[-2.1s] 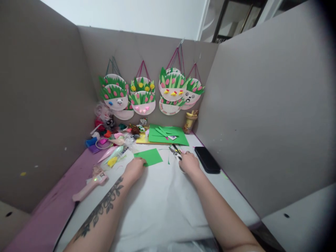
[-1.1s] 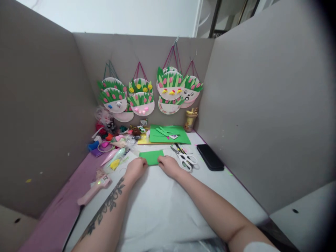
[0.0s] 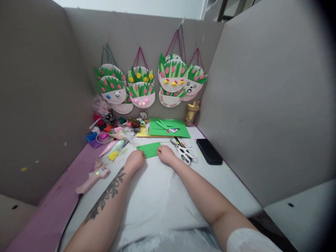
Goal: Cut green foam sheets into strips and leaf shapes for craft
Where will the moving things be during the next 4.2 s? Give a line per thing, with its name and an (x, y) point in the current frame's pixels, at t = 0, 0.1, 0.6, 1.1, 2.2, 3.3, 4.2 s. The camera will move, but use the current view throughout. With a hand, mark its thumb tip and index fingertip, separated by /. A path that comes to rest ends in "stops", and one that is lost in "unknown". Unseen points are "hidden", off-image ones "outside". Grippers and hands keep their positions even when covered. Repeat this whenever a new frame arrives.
left hand: (142, 156)/(143, 158) (143, 156)/(142, 158) (142, 156)/(141, 158) (141, 157)/(147, 155) (136, 162)/(137, 165) (140, 157)/(143, 155) (143, 156)/(143, 159)
right hand: (158, 152)/(157, 153) (158, 152)/(158, 153) (159, 152)/(160, 150) (165, 151)/(163, 150) (167, 157)/(165, 157) (162, 152)/(160, 153) (162, 152)/(162, 152)

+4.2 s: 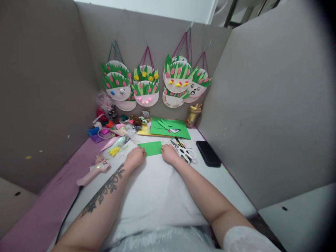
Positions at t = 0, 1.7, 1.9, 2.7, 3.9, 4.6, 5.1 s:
left hand: (144, 153)/(143, 156) (142, 151)/(148, 148) (146, 156)/(149, 156) (143, 153)/(143, 155) (147, 156)/(150, 156) (135, 158)/(136, 160) (139, 151)/(142, 152)

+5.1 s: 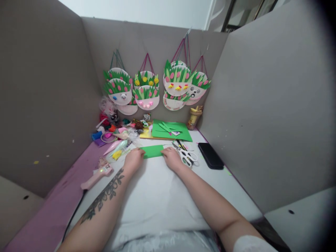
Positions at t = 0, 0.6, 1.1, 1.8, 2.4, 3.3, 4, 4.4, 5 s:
left hand: (141, 154)/(144, 155) (146, 156)/(146, 158) (143, 159)/(145, 161) (146, 157)/(147, 160) (148, 159)/(149, 161) (138, 164)/(138, 166) (141, 158)/(140, 161) stops
right hand: (165, 154)/(160, 153) (163, 155)/(162, 156) (166, 152)/(162, 151) (162, 152)/(161, 153) (163, 155)/(155, 154) (147, 164)/(142, 163) (177, 152)/(179, 146) (188, 151)/(188, 149) (186, 155)/(189, 149)

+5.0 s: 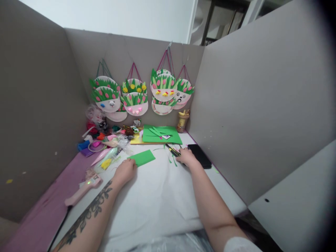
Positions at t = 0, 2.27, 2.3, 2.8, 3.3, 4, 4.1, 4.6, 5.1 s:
black and yellow utility knife: (174, 150) (163, 160) (163, 160) (164, 157) (164, 157) (162, 160) (161, 161) (160, 162) (151, 167)
left hand: (134, 165)/(134, 168) (148, 161)/(147, 162) (148, 162)/(148, 162) (142, 162)/(145, 158) (144, 164)/(146, 163) (142, 165)/(146, 162) (143, 165)/(146, 163) (137, 167)/(139, 168) (134, 168)/(141, 163)
right hand: (177, 158)/(179, 152) (171, 161)/(161, 157) (171, 161)/(161, 157) (171, 159)/(163, 154) (171, 158)/(163, 154) (170, 162)/(161, 157) (169, 163)/(160, 159) (168, 163)/(159, 159) (159, 168)/(151, 164)

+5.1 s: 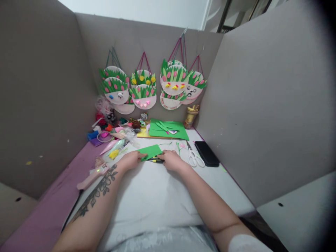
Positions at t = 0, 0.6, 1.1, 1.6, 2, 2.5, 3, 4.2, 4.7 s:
white-handled scissors: (192, 153) (192, 153) (192, 153) (192, 153) (192, 153) (192, 153) (192, 153) (198, 151) (199, 143)
black and yellow utility knife: (158, 160) (153, 162) (152, 163) (149, 173) (174, 146) (180, 151) stops
narrow green foam strip: hidden hidden hidden hidden hidden (158, 145) (166, 136) (133, 140) (133, 139)
left hand: (140, 160)/(147, 156) (140, 160)/(148, 160) (141, 160)/(147, 162) (139, 160)/(146, 160) (144, 160)/(145, 158) (149, 152)/(148, 156) (148, 147)/(147, 151) (144, 144)/(142, 150) (144, 143)/(142, 149)
right hand: (165, 162)/(157, 157) (161, 164)/(154, 159) (160, 165)/(154, 161) (159, 170)/(149, 167) (179, 151)/(177, 145) (160, 151)/(159, 149) (171, 141)/(173, 143) (193, 157)/(196, 150) (197, 144)/(199, 141)

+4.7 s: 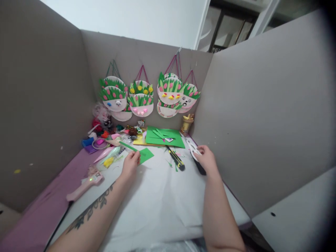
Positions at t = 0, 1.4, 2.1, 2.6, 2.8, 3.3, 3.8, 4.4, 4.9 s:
white-handled scissors: (194, 151) (150, 166) stops
narrow green foam strip: (130, 147) (122, 148) (122, 148) (123, 146) (124, 145) (125, 143) (126, 143) (129, 143) (131, 144)
left hand: (140, 151)/(138, 157) (137, 151)/(132, 151) (137, 152)/(133, 151) (138, 151)/(133, 151) (137, 149)/(131, 149) (136, 148)/(130, 149) (136, 149)/(131, 149) (137, 149)/(133, 149) (140, 151)/(138, 156)
right hand: (192, 152)/(195, 149) (156, 181)/(153, 177) (156, 182)/(152, 177) (155, 180)/(153, 177) (155, 179)/(154, 177) (157, 179)/(156, 176) (158, 178)/(158, 177) (160, 178)/(159, 177) (160, 180)/(157, 177)

